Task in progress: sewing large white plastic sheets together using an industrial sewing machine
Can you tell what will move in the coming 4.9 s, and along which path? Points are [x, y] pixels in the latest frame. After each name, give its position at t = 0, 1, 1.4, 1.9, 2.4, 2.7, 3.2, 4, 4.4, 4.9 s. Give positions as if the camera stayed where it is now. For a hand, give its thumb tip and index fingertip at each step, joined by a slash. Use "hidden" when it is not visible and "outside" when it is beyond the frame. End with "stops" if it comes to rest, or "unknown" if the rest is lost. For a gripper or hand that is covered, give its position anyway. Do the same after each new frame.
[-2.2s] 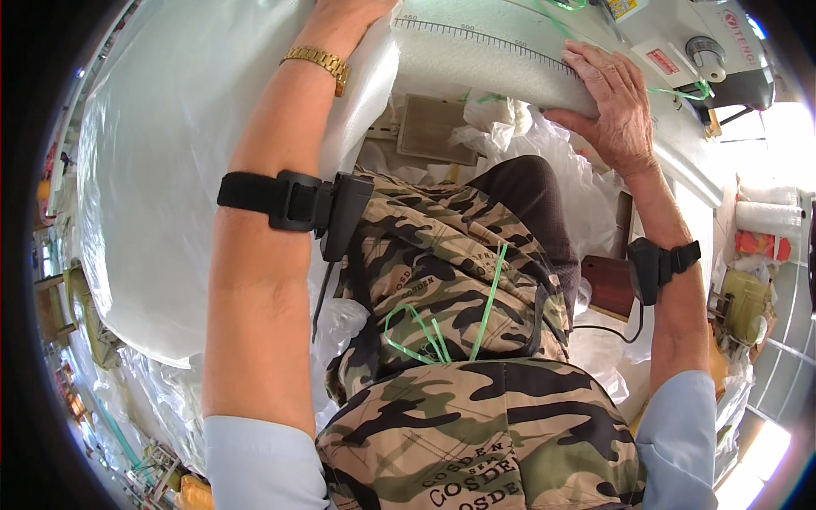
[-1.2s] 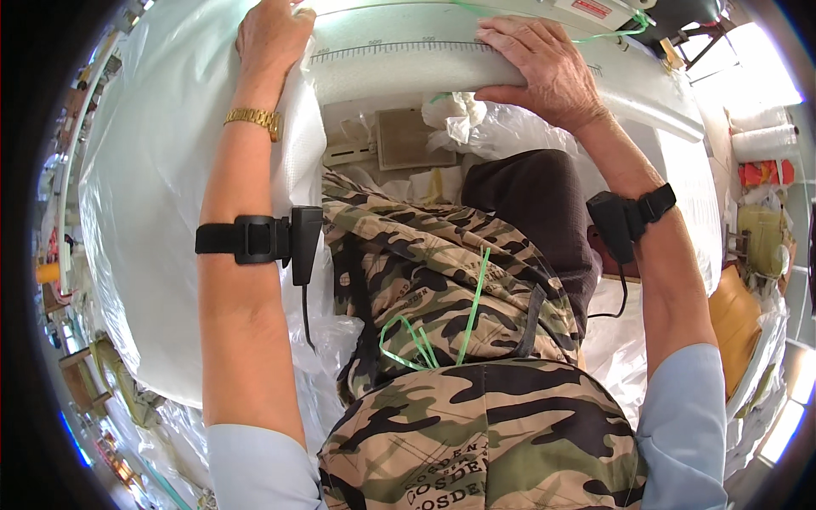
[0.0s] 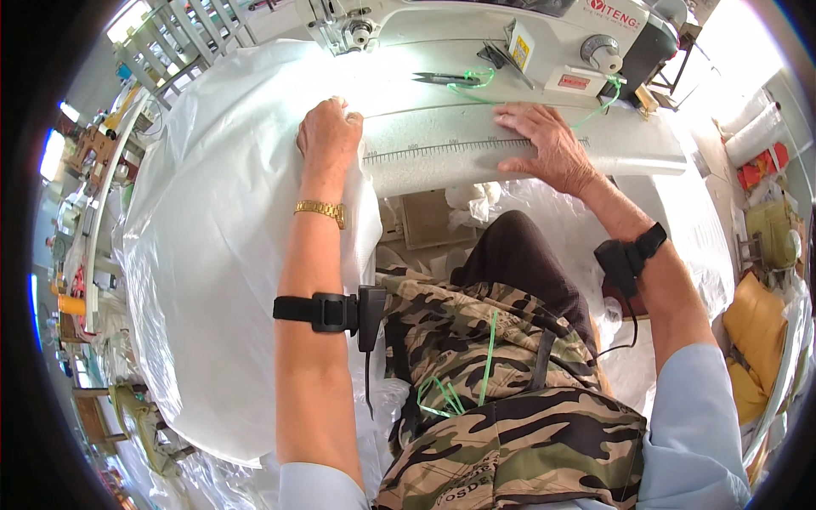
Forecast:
large white plastic sheet with clear liner: [236, 242] [230, 285] [249, 258] [249, 258] [253, 269] [250, 277] [249, 260] [266, 271] [272, 281] [278, 326]
left hand: [352, 113]/[341, 103] [304, 177]/[302, 156] [317, 272]/[311, 247] [427, 366]/[420, 349] [344, 365]/[291, 344] [255, 350]/[214, 322] [201, 332]/[176, 296] [226, 356]/[196, 322] [335, 442]/[308, 425] [312, 452]/[302, 442]
right hand: [499, 171]/[501, 117] [526, 140]/[526, 109] [518, 162]/[515, 125] [407, 262]/[402, 240] [355, 318]/[351, 302] [364, 357]/[357, 342] [355, 276]/[348, 268] [401, 385]/[405, 368] [385, 294]/[373, 279] [414, 326]/[406, 324]

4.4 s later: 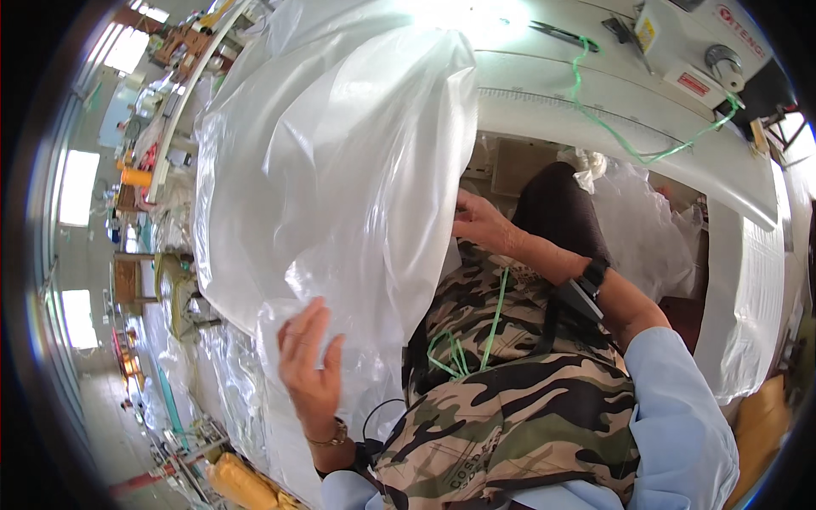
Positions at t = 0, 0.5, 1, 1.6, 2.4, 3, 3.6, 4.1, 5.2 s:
large white plastic sheet with clear liner: [338, 178] [331, 220] [325, 281] [372, 262] [274, 163] [332, 185] [333, 161] [343, 162] [342, 159]
left hand: [340, 335]/[323, 311] [324, 347]/[319, 335] [318, 406]/[326, 394] [431, 257]/[426, 240] [271, 268]/[267, 245] [361, 286]/[371, 261] [309, 250]/[271, 215] [353, 174]/[343, 175] [298, 123]/[285, 130]
right hand: [441, 221]/[435, 205] [456, 258]/[451, 255] [461, 320]/[455, 302] [554, 380]/[516, 363] [432, 315]/[426, 306] [517, 265]/[524, 268] [408, 157]/[416, 146] [455, 242]/[464, 233] [422, 86]/[416, 93]

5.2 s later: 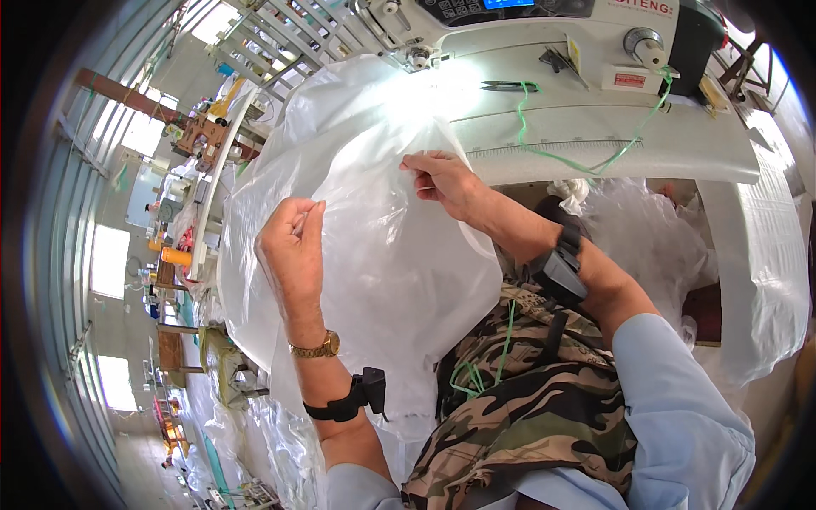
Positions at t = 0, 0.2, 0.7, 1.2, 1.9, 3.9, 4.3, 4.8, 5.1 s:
large white plastic sheet with clear liner: [357, 229] [356, 223] [364, 267] [367, 269] [361, 276] [368, 261] [359, 264] [355, 271] [360, 264]
left hand: [319, 207]/[310, 213] [378, 232]/[367, 225] [366, 347]/[361, 337] [393, 293]/[381, 265] [375, 307]/[373, 305] [380, 309]/[374, 309] [451, 318]/[445, 319] [451, 314]/[444, 313] [458, 315]/[451, 314]
right hand: [407, 162]/[404, 168] [418, 253]/[414, 261] [471, 367]/[481, 380] [467, 311]/[469, 319] [455, 333]/[463, 334] [503, 318]/[501, 310] [463, 365]/[465, 353] [480, 357]/[474, 348] [489, 359]/[481, 349]

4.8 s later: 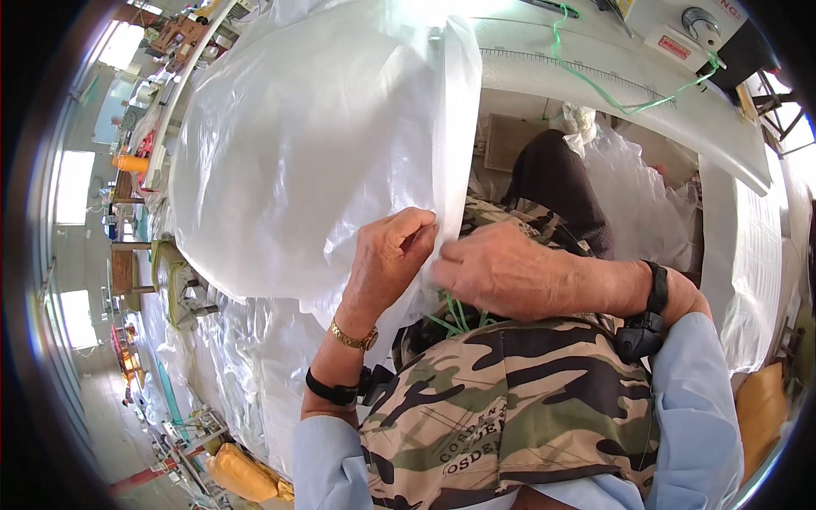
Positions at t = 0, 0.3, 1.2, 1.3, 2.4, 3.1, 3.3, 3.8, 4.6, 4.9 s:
large white plastic sheet with clear liner: [325, 159] [332, 152] [332, 149] [332, 148] [334, 90] [356, 120] [360, 123] [317, 116] [306, 100] [298, 125]
left hand: [434, 227]/[425, 225] [441, 230]/[432, 228] [438, 229]/[440, 226] [432, 234]/[433, 234] [365, 226]/[367, 224] [371, 226]/[360, 226] [373, 224]/[362, 224] [363, 222]/[357, 221] [382, 247]/[388, 240] [399, 247]/[399, 239]
right hand: [463, 285]/[457, 272] [472, 288]/[465, 275] [463, 276]/[457, 264] [457, 279]/[455, 265] [421, 204]/[413, 194] [605, 391]/[609, 366] [618, 436]/[609, 423] [576, 220]/[560, 216] [361, 195]/[348, 179] [423, 107]/[420, 95]

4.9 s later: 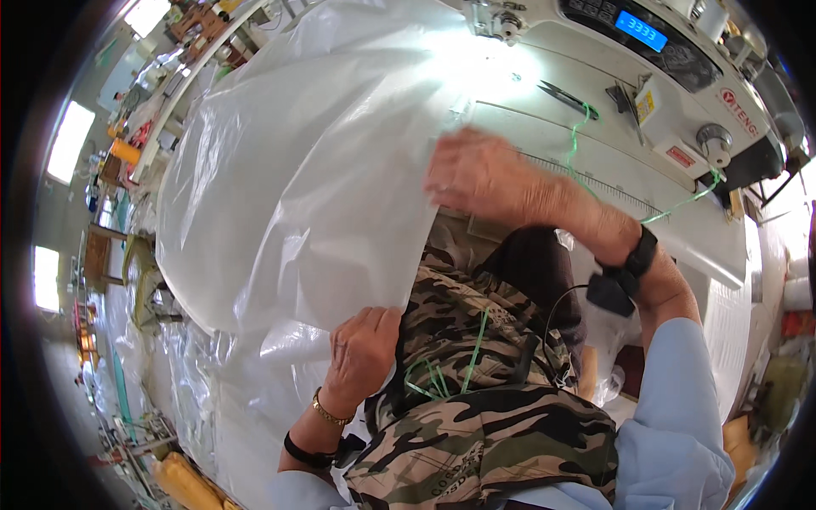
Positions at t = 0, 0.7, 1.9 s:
large white plastic sheet with clear liner: [306, 191] [318, 172] [312, 181]
left hand: [389, 329]/[391, 322] [396, 328]/[387, 295] [399, 310]/[394, 283]
right hand: [436, 201]/[434, 185] [444, 155]/[448, 146] [462, 119]/[473, 104]

